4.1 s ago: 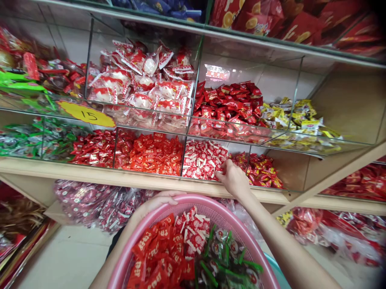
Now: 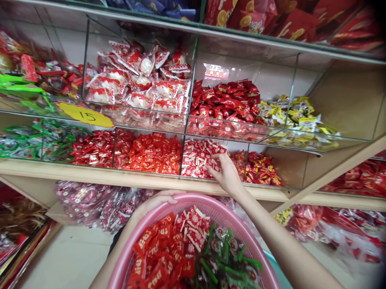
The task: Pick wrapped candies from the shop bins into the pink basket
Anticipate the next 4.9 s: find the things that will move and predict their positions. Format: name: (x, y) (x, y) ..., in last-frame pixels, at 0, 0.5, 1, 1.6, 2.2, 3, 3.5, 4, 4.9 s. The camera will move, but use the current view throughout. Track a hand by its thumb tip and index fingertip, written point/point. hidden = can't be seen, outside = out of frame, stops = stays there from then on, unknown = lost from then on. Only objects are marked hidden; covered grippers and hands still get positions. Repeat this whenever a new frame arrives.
red and white wrapped candy: hidden hidden (212, 161) (193, 195) hidden hidden hidden hidden hidden
red and white wrapped candy: hidden hidden hidden hidden hidden hidden (211, 165) (189, 207) hidden
right hand: (208, 166)/(210, 159) (207, 162)/(209, 160) (208, 160)/(209, 159) (194, 187)/(193, 190) (188, 198)/(187, 200) (207, 170)/(209, 159) (210, 171)/(209, 161) (187, 210)/(185, 209) (209, 173)/(212, 171)

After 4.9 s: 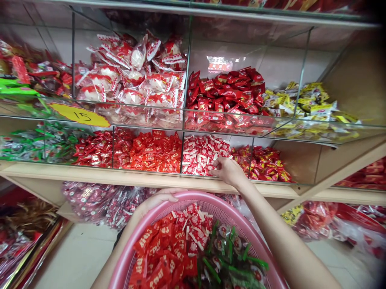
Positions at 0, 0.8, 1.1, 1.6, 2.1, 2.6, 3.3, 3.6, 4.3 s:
right hand: (211, 170)/(215, 169) (215, 164)/(216, 168) (210, 173)/(211, 176) (185, 210)/(192, 209) (207, 167)/(211, 172) (209, 169)/(210, 173) (218, 211)/(220, 218) (215, 213)/(219, 220) (221, 170)/(223, 174)

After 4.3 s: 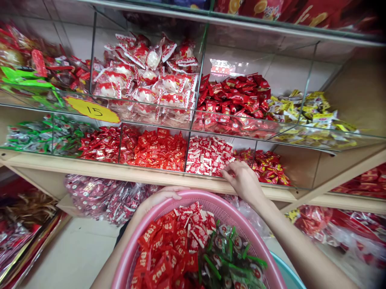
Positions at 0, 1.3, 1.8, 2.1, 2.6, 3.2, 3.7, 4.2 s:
red and white wrapped candy: (224, 172) (203, 215) (196, 219) hidden hidden hidden hidden hidden
red and white wrapped candy: hidden hidden hidden hidden hidden (220, 165) (191, 219) (194, 214)
right hand: (224, 171)/(225, 175) (207, 222)/(208, 227) (201, 220)/(200, 224) (217, 176)/(217, 179) (214, 171)/(215, 171) (222, 164)/(222, 167) (193, 216)/(196, 223) (199, 214)/(201, 223)

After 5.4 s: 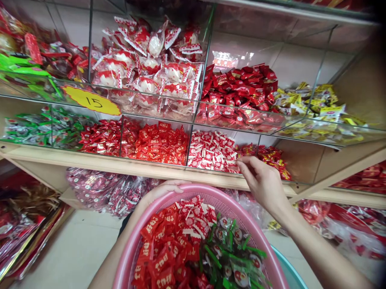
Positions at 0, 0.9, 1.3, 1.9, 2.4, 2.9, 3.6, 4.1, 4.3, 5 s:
right hand: (239, 166)/(236, 165) (206, 209)/(207, 215) (227, 169)/(229, 171) (230, 167)/(231, 169) (235, 163)/(238, 168) (223, 205)/(222, 210) (227, 183)/(228, 187) (237, 165)/(240, 167) (239, 166)/(241, 168) (211, 193)/(211, 197)

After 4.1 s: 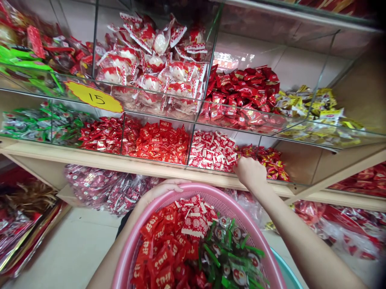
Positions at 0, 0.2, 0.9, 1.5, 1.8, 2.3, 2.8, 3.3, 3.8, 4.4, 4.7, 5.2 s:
pink plastic basket: (197, 242) (198, 242) (197, 243) (195, 239) (193, 234) (197, 230) (196, 230) (195, 234) stops
red and white wrapped candy: hidden hidden (204, 195) (206, 216) (206, 206) hidden hidden hidden hidden hidden hidden hidden
red and white wrapped candy: hidden hidden hidden hidden hidden hidden hidden (215, 156) (206, 200) hidden hidden hidden
right hand: (237, 166)/(240, 168) (239, 166)/(241, 168) (212, 192)/(212, 196) (209, 219)/(211, 224) (210, 206)/(210, 210) (221, 163)/(220, 158) (209, 157)/(209, 149) (211, 157)/(212, 153) (205, 202)/(205, 196) (207, 169)/(207, 170) (221, 156)/(221, 155) (218, 157)/(221, 157)

